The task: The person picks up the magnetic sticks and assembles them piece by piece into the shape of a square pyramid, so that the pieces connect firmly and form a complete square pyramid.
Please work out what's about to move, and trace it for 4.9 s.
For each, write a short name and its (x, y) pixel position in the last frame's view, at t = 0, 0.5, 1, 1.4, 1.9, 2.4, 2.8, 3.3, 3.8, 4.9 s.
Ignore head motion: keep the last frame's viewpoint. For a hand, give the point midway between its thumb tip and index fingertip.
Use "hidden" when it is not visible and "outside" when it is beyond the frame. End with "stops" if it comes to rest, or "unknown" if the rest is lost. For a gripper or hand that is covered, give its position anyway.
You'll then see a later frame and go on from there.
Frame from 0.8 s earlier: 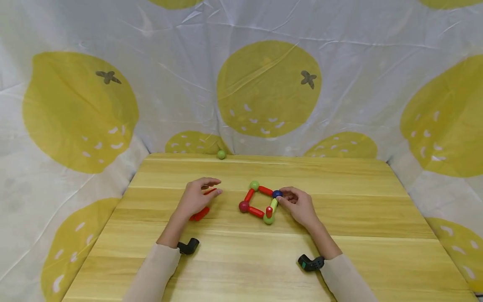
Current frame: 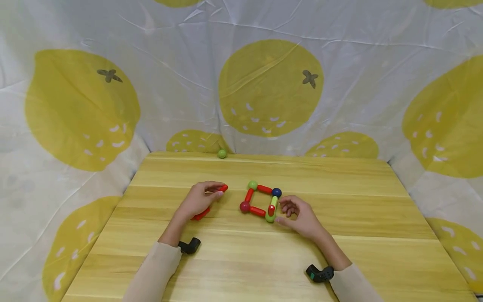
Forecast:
red magnetic stick: (271, 211) (272, 207) (276, 207) (277, 207) (284, 198) (284, 194) (283, 192) (283, 192) (283, 191) (278, 185)
red magnetic stick: (222, 190) (240, 197) (248, 203) (249, 204) (260, 211) (266, 212) (267, 212) (268, 212) (269, 211) (273, 208)
red magnetic stick: (202, 214) (202, 214) (202, 214) (202, 214) (202, 214) (202, 214) (202, 214) (204, 211) (211, 209) (246, 202)
left hand: (219, 191) (235, 198) (243, 204) (244, 206) (252, 212) (248, 210) (219, 204) (205, 213) (210, 213) (242, 203)
right hand: (273, 212) (268, 216) (271, 215) (271, 215) (279, 204) (277, 200) (275, 198) (275, 198) (276, 197) (273, 191)

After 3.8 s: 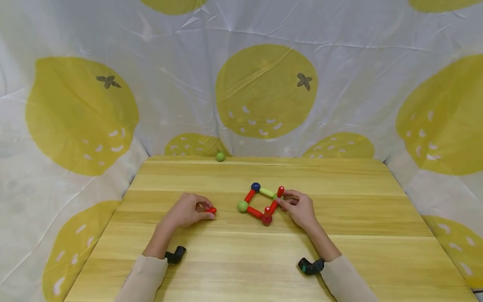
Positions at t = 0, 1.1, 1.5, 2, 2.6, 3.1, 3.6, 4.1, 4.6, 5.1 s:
red magnetic stick: (281, 191) (276, 186) (276, 185) (269, 181) (253, 182) (250, 182) stops
red magnetic stick: (267, 212) (271, 209) (271, 208) (277, 204) (278, 192) (276, 189) (278, 189) (278, 188) (277, 186) (275, 183)
red magnetic stick: (210, 211) (244, 203) (244, 203) (250, 210) (270, 215) (272, 213) (276, 213) (277, 213) (278, 210) (277, 207)
red magnetic stick: (191, 214) (191, 214) (191, 214) (191, 214) (191, 214) (192, 214) (192, 214) (196, 210) (222, 204) (247, 207)
left hand: (209, 215) (240, 204) (240, 204) (242, 211) (255, 221) (208, 205) (192, 211) (193, 210) (218, 204) (242, 207)
right hand: (274, 198) (271, 192) (277, 208) (272, 212) (270, 202) (269, 200) (271, 201) (272, 200) (271, 198) (270, 196)

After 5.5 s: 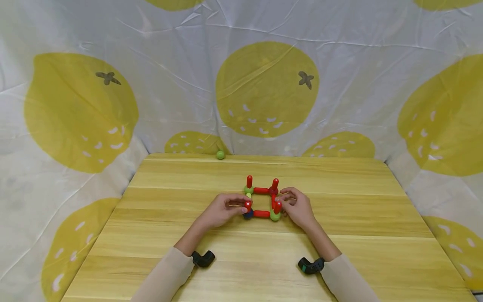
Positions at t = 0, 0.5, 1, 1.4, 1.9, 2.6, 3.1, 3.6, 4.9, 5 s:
red magnetic stick: (250, 181) (249, 182) (249, 182) (249, 182) (249, 182) (247, 183) (249, 189) (253, 195) stops
red magnetic stick: (275, 183) (275, 184) (275, 184) (275, 184) (275, 184) (273, 185) (270, 190) (268, 193) stops
red magnetic stick: (278, 207) (277, 207) (273, 206) (270, 203) stops
left hand: (244, 207) (243, 208) (247, 205) (249, 203) (245, 198) (243, 185) (245, 191) (249, 194) (250, 198) (245, 190)
right hand: (273, 197) (274, 210) (270, 209) (267, 208) (270, 202) (270, 191) (266, 196) (265, 199) stops

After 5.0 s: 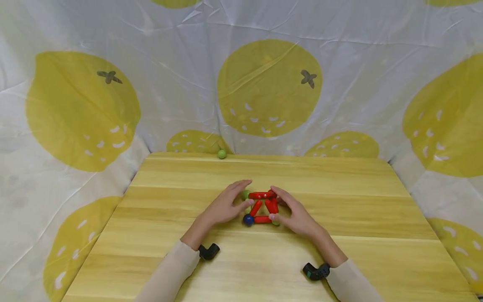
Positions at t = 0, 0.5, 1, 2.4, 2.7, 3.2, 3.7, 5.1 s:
green magnetic ball: (222, 154) (222, 154) (222, 157) (236, 177) (251, 188) (262, 196) stops
left hand: (246, 190) (220, 159) (219, 158) (233, 179) (248, 190) (259, 198) (255, 200) (251, 195)

